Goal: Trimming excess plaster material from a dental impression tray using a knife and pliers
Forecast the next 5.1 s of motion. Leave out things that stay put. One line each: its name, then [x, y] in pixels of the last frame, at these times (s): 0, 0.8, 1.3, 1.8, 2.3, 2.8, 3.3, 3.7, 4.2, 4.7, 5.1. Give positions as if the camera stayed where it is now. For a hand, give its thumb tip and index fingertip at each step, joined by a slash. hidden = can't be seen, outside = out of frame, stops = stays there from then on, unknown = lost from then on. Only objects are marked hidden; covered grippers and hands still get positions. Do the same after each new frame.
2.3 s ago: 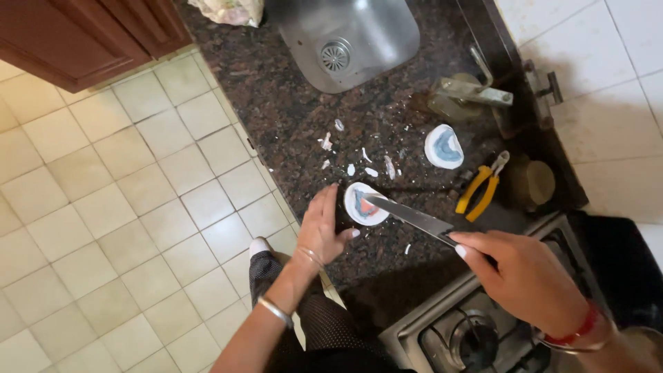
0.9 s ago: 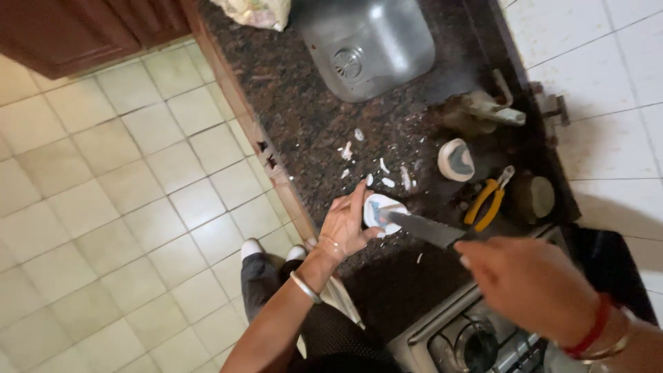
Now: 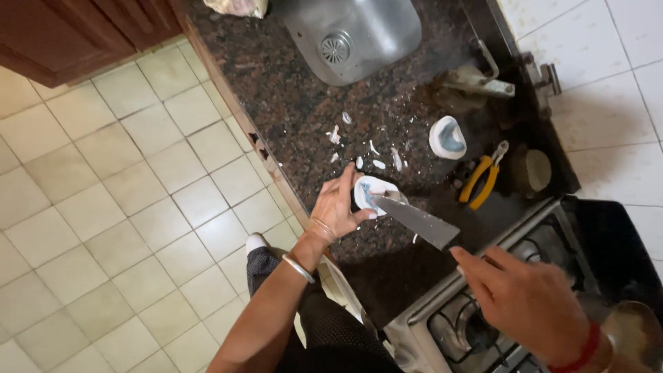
large kitchen knife with black handle: [431, 229] [436, 215] [431, 234] [438, 235] [428, 231] [432, 245] [444, 246] [444, 241] [433, 233] [434, 229] [437, 229]
right hand: [469, 274]/[455, 247] [489, 263]/[461, 233] [479, 282]/[453, 256] [473, 277]/[462, 250] [474, 283]/[448, 251] [463, 291]/[455, 263] [485, 292]/[474, 260] [488, 279]/[472, 251] [488, 281]/[456, 255] [469, 271]/[451, 249] [473, 267]/[458, 243]

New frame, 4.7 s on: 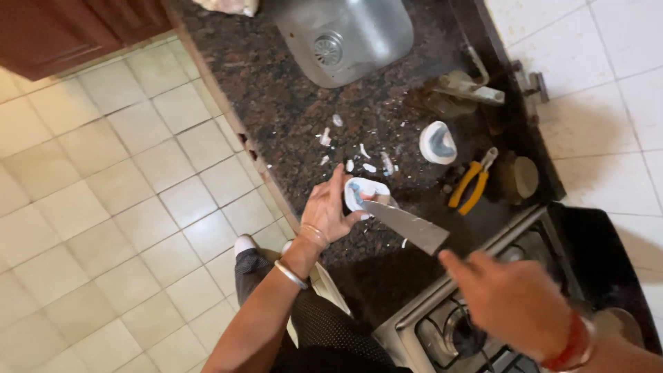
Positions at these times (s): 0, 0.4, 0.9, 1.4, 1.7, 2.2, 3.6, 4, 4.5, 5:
large kitchen knife with black handle: [423, 233] [427, 233] [425, 235] [427, 229] [425, 228] [421, 230] [422, 222] [414, 223] [421, 230] [426, 235]
right hand: [457, 275]/[440, 253] [461, 271]/[447, 247] [458, 276]/[444, 256] [462, 264]/[447, 240] [461, 258]/[447, 235] [455, 268]/[440, 243] [458, 262]/[445, 239] [462, 271]/[436, 248] [452, 267]/[441, 245] [462, 280]/[449, 256]

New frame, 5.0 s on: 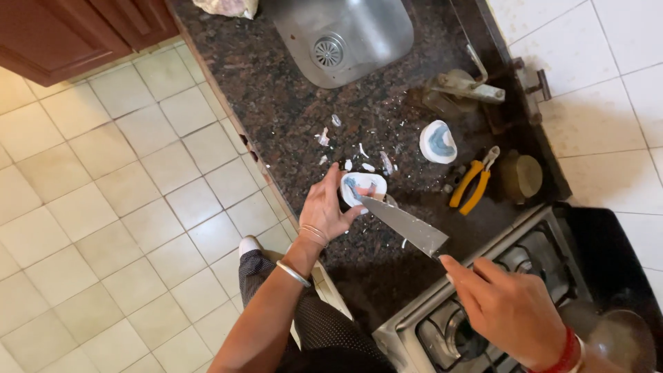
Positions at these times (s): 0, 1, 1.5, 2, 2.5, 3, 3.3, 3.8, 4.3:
large kitchen knife with black handle: [422, 235] [422, 224] [443, 230] [425, 207] [428, 218] [431, 248] [437, 240] [450, 202] [403, 227]
white plaster dental mold with pink and blue center: [364, 191] [358, 186] [364, 189] [365, 167] [353, 197] [351, 197] [354, 200] [359, 180] [351, 180]
left hand: [364, 207]/[335, 165] [363, 201]/[328, 161] [367, 219]/[354, 162] [354, 146]/[371, 157] [352, 221]/[352, 168] [347, 220]/[330, 169] [352, 222]/[355, 179] [341, 161]/[370, 163] [330, 162]/[355, 171]
right hand: [458, 281]/[445, 257] [457, 267]/[446, 243] [480, 260]/[468, 247] [448, 245]/[443, 233] [452, 266]/[450, 244] [467, 291]/[457, 270] [477, 283]/[466, 262] [470, 249]/[468, 233] [432, 274]/[431, 254]

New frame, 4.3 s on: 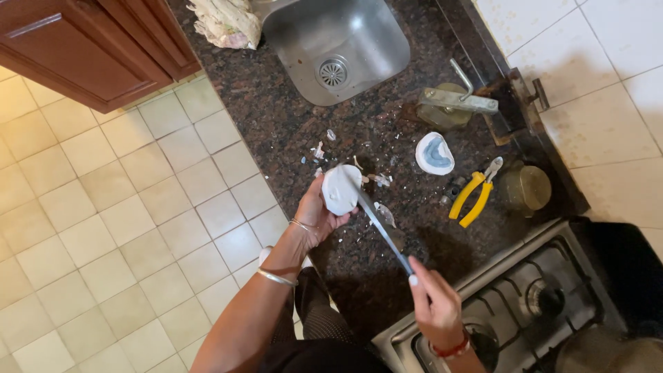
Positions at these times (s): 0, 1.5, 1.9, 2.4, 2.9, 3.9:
large kitchen knife with black handle: [385, 234] [401, 232] [402, 216] [387, 217] [383, 251] [409, 204]
left hand: [320, 172]/[347, 181] [342, 217]/[322, 170] [341, 217]/[324, 173] [345, 214]/[324, 176] [342, 217]/[324, 175] [353, 219]/[336, 175]
right hand: [413, 282]/[411, 261] [441, 260]/[428, 243] [439, 224]/[428, 220] [424, 227]/[413, 223] [421, 302]/[415, 278] [424, 255]/[425, 239]

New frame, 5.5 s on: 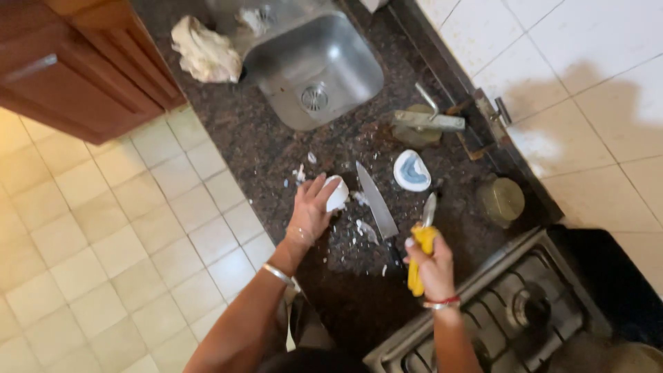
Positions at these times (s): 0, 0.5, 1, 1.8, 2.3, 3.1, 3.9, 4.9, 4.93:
yellow-handled pliers: [423, 243] [354, 240] [345, 239] [342, 244] [347, 236] [385, 220] [352, 236] [343, 223] [344, 223]
white plaster dental mold with pink and blue center: [333, 194] [328, 181] [335, 179] [334, 180] [330, 174] [350, 174] [333, 180] [321, 167] [321, 166]
left hand: [341, 208]/[339, 181] [312, 164]/[323, 162] [335, 175]/[336, 162] [337, 187]/[329, 181] [335, 174]/[328, 170] [357, 173]/[350, 161] [334, 178]/[323, 158] [335, 165]/[325, 160] [334, 165]/[325, 160]
right hand: [410, 240]/[419, 227] [345, 249]/[352, 230] [338, 250]/[339, 219] [328, 254]/[327, 230] [335, 248]/[332, 227] [377, 236]/[375, 200] [344, 245]/[340, 221] [331, 230]/[327, 228] [331, 229]/[330, 227]

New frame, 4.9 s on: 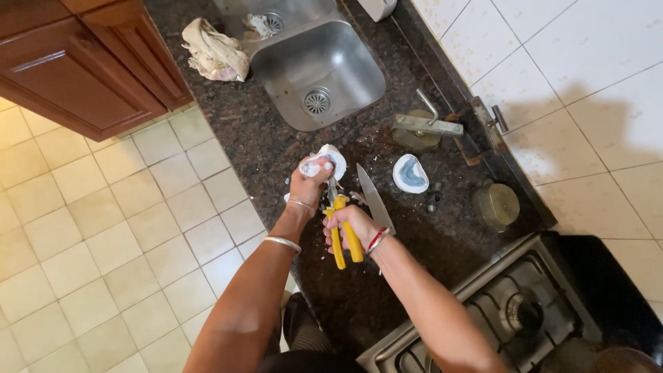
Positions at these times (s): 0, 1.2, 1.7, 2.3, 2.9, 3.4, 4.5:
yellow-handled pliers: [341, 221] [353, 250] [387, 224] [377, 217] [382, 212] [377, 226] [406, 221]
white plaster dental mold with pink and blue center: [320, 165] [324, 178] [325, 189] [328, 198] [326, 202] [328, 204] [338, 204]
left hand: [333, 163]/[324, 159] [328, 168]/[335, 175] [328, 168]/[325, 175] [336, 176]/[333, 187] [344, 189]/[331, 192] [343, 194]/[332, 197] [344, 189]/[340, 194]
right hand: [328, 227]/[327, 224] [342, 266]/[337, 244] [374, 233]/[383, 201] [375, 230]/[368, 195] [380, 229]/[369, 202] [379, 235]/[367, 220] [354, 198]/[353, 187]

